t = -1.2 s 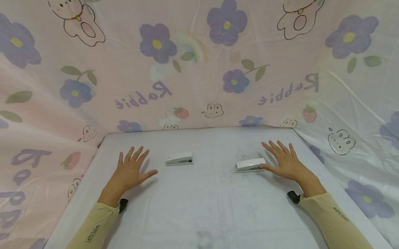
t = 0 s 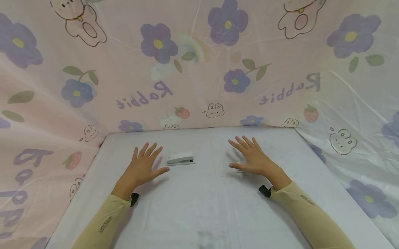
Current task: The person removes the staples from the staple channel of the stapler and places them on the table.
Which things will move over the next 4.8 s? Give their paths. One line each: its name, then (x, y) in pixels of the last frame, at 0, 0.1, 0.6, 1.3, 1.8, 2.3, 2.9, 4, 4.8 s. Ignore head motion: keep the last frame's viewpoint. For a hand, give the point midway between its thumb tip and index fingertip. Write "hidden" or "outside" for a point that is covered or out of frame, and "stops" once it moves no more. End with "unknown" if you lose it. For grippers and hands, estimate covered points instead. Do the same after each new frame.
white stapler: (181, 158) (181, 158) (181, 158) (181, 158) (181, 158) (181, 158) (189, 157) stops
left hand: (165, 159) (166, 158) (172, 157) (179, 155) (187, 155) (191, 157) stops

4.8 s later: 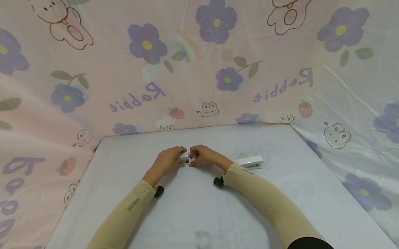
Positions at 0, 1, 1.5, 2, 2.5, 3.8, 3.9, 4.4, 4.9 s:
white stapler: (184, 158) (172, 158) (169, 160) (166, 161) (165, 161) (172, 160) stops
left hand: (187, 157) (167, 148) (156, 150) (149, 154) (148, 159) (180, 161) stops

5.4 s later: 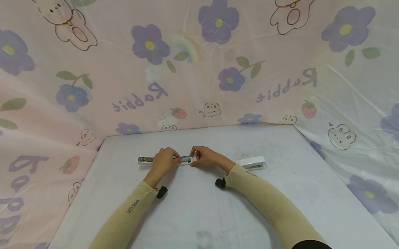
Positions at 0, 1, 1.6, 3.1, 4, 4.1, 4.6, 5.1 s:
white stapler: (175, 160) (176, 160) (179, 162) (173, 160) (169, 160) (169, 160) (169, 160) (165, 161)
silver strip of staples: (185, 158) (186, 157) (186, 157) (179, 168) (176, 174) stops
left hand: (182, 161) (183, 160) (186, 157) (178, 168) (173, 175) stops

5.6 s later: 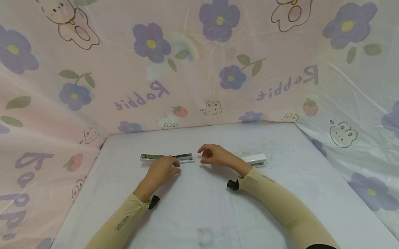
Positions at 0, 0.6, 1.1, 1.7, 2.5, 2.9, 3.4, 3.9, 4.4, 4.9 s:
left hand: (181, 171) (195, 167) (209, 166) (226, 163) (249, 162) (256, 160) (256, 163) (255, 164) (255, 163) (255, 160)
right hand: (201, 158) (223, 154) (245, 154) (261, 159) (264, 164) stops

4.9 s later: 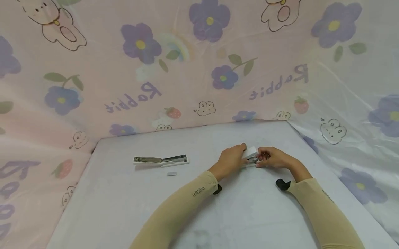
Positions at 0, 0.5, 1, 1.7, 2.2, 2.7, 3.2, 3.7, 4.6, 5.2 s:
white stapler: (249, 156) (246, 156) (244, 158) (240, 161) (236, 163) (234, 163) (234, 163) (239, 163) (247, 163) (248, 163)
left hand: (249, 159) (245, 157) (241, 156) (234, 157) (228, 159) (223, 162) (225, 162) (240, 163) (250, 164) (250, 163)

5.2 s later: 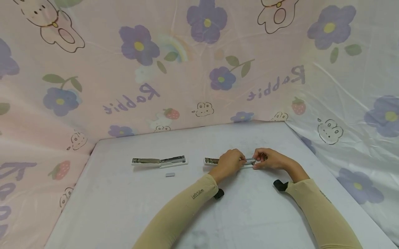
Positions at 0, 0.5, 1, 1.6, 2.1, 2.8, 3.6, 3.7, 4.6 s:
white stapler: (246, 164) (246, 164) (246, 165) (245, 165) (245, 165) (241, 163) (234, 163) (234, 163) (231, 163)
silver strip of staples: (249, 160) (249, 160) (251, 160) (251, 159) (251, 160) (244, 162) (234, 174) (233, 176) (227, 182)
left hand: (248, 163) (248, 163) (250, 162) (251, 160) (252, 160) (245, 163) (234, 175) (233, 177) (225, 183)

